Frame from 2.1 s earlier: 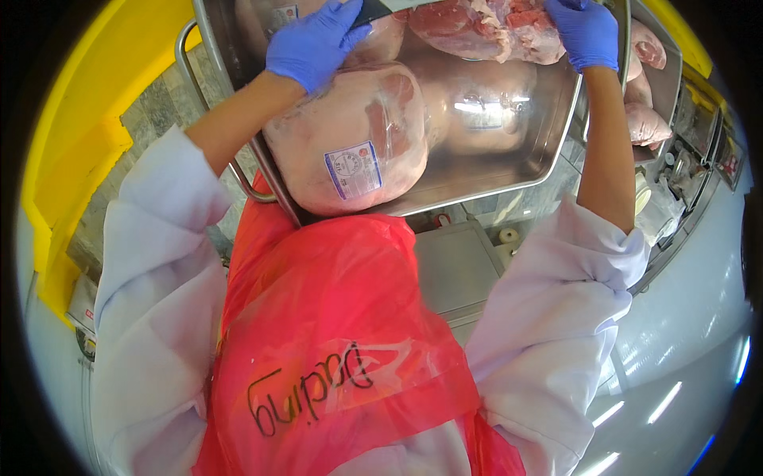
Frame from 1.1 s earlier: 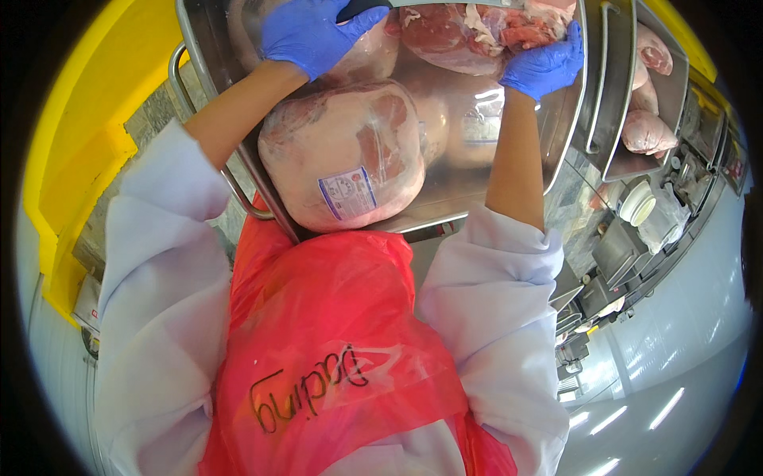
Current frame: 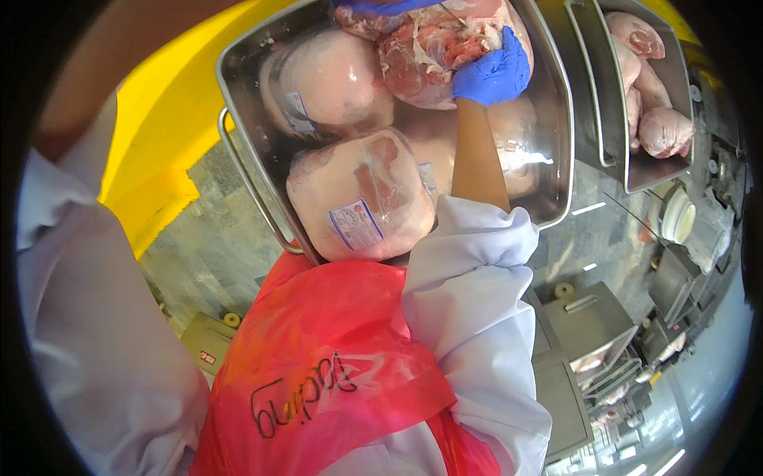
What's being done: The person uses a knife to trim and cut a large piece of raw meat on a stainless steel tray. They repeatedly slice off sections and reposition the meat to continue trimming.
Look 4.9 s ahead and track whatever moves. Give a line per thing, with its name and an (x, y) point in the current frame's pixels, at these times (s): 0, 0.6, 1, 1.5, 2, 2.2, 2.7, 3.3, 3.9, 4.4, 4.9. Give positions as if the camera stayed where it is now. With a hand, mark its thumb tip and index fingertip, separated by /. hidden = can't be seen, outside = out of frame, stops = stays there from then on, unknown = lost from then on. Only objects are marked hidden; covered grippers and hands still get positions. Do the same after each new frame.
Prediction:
long knife with black handle: (444, 8) (397, 37) (382, 48) (378, 34) (386, 57) (405, 65) (405, 52) (417, 74) (423, 76) (405, 77) (369, 68)
large unwrapped piece of raw red meat: (453, 50) (478, 64) (459, 60) stops
left hand: (386, 46)/(351, 25) (427, 51)/(397, 13) (332, 83)/(334, 53) (325, 59)/(334, 30) (336, 92)/(336, 63) (366, 103)/(361, 75) (368, 85)/(360, 67) (385, 119)/(376, 102) (385, 126)/(379, 106) (367, 124)/(356, 106) (337, 104)/(330, 79)
right hand: (500, 46)/(504, 30) (510, 48)/(519, 36) (520, 59)/(522, 42) (518, 61)/(525, 43) (521, 63)/(529, 45) (529, 68)/(534, 46) (518, 63)/(533, 44) stops

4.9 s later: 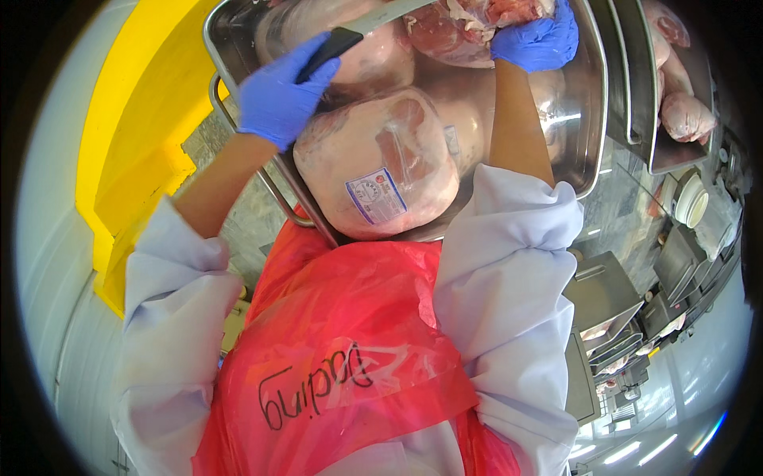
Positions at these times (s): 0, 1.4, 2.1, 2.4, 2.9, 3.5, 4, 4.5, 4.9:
long knife with black handle: (370, 20) (343, 59) (291, 58) (324, 50) (361, 44) (360, 32) (359, 24) (356, 22) (353, 21)
large unwrapped piece of raw red meat: (479, 15) (482, 24) (488, 37) (485, 37) (485, 36) (482, 19) (490, 24) stops
left hand: (334, 65)/(322, 36) (330, 114)/(322, 97) (313, 53)/(306, 20) (339, 50)/(330, 16) (344, 65)/(342, 34) outside (336, 44)/(353, 11) (343, 15)/outside (338, 30)/(358, 11)
right hand: (552, 15)/outside outside outside outside outside outside (570, 25)/(567, 8) stops

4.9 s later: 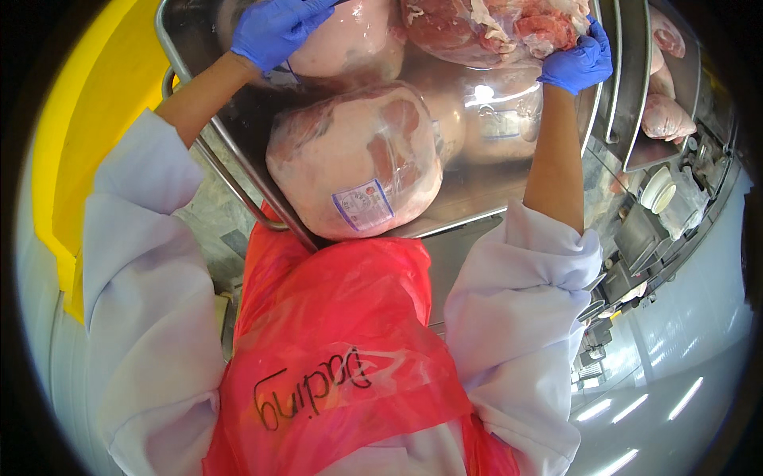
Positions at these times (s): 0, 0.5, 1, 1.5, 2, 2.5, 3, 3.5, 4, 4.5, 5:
long knife with black handle: (339, 2) (431, 1) outside (460, 8) (430, 15) (417, 4) (350, 17) (385, 55) (392, 34) (393, 19) (361, 22)
left hand: (319, 13)/outside (348, 46)/(404, 5) (343, 35)/(363, 5) (379, 60)/(430, 6) (376, 65)/(407, 32) (344, 48)/(387, 21) (320, 75)/(330, 39) (332, 120)/(348, 85) (335, 99)/(362, 55) (343, 52)/(377, 11) (312, 68)/(345, 18)
right hand: (584, 41)/(582, 19) (584, 45)/(583, 25) (583, 40)/(580, 21) (584, 47)/(583, 27) (586, 45)/(580, 21) (587, 42)/(581, 21) (581, 30)/(589, 25) outside/(576, 15) (575, 5)/(575, 14) (559, 16)/(567, 6) (537, 4)/(562, 11)

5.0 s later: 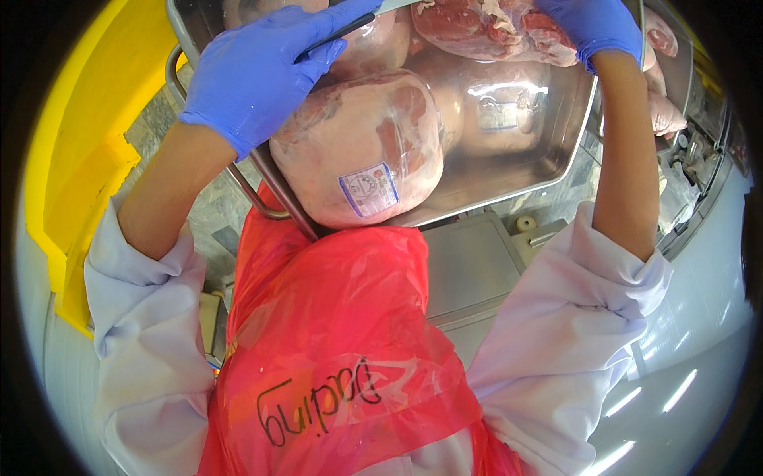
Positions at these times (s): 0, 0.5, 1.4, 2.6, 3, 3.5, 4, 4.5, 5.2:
long knife with black handle: (387, 5) (357, 12) (447, 18) hidden (416, 5) outside outside (441, 11) (435, 2)
left hand: (337, 43)/outside (315, 40)/outside (390, 70)/(423, 28) outside (390, 34)/(395, 8) (371, 18)/outside (381, 37)/outside (382, 58)/(412, 22) (368, 62)/(391, 22)
right hand: (542, 1)/(564, 8) outside/(579, 6) (576, 6)/(580, 9) (585, 3)/(588, 10) (577, 6)/(583, 5) (582, 7)/(584, 11) (586, 5)/(585, 6) (585, 3)/(583, 5) (588, 8)/(587, 13)

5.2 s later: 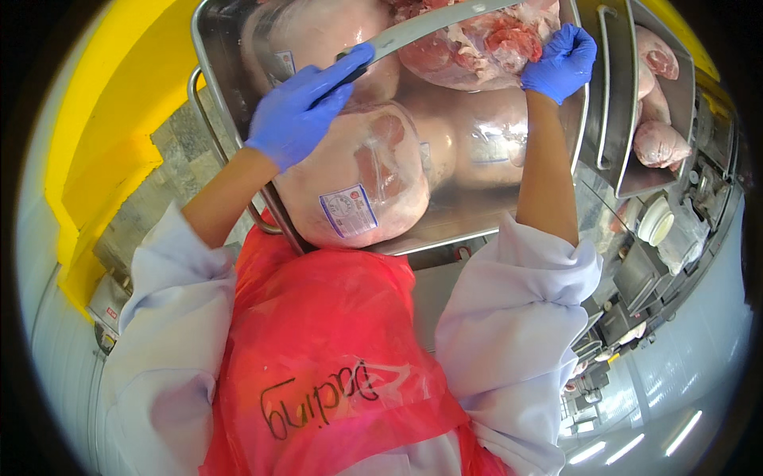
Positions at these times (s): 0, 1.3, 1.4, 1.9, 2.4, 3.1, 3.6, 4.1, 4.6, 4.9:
long knife with black handle: (403, 33) (471, 78) (474, 68) (394, 94) (398, 111) (403, 110) (397, 75) (439, 66) (460, 70) (464, 69)
left hand: (344, 90)/(364, 54) (460, 146)/(457, 108) (469, 145)/(462, 109) (393, 178)/(378, 135) (386, 206)/(377, 168) (368, 195)/(373, 154) (370, 110)/(379, 78) (410, 99)/(433, 65) (438, 137)/(444, 95) (436, 137)/(444, 89)
right hand: (565, 26)/(566, 32) (560, 17)/(561, 27) (558, 17)/(559, 27) outside/(536, 1) outside outside outside outside outside (553, 0)/(552, 1)

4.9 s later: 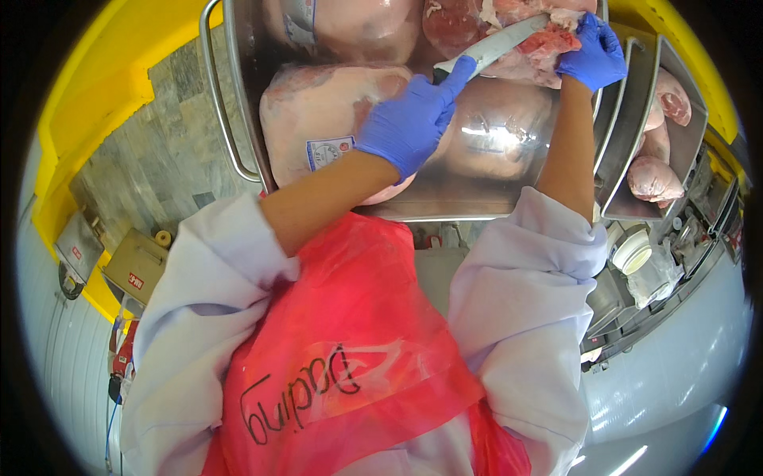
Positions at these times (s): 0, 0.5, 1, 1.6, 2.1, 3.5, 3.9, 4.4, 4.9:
long knife with black handle: (489, 49) outside outside (577, 10) outside outside outside outside outside
large unwrapped piece of raw red meat: (507, 31) (538, 43) (555, 54) (599, 50) (580, 30) outside outside outside outside
left hand: (443, 107)/(463, 63) (345, 18)/outside (499, 5)/outside outside outside outside (228, 4)/(223, 5) (262, 4)/(258, 2) outside
right hand: (589, 18)/(588, 19) (563, 49)/(569, 46) (559, 42)/(567, 40) (565, 36)/(571, 40) (585, 47)/(571, 47) outside/(549, 18) (530, 3)/(544, 17) (568, 23)/(565, 26) (616, 25)/(613, 27)

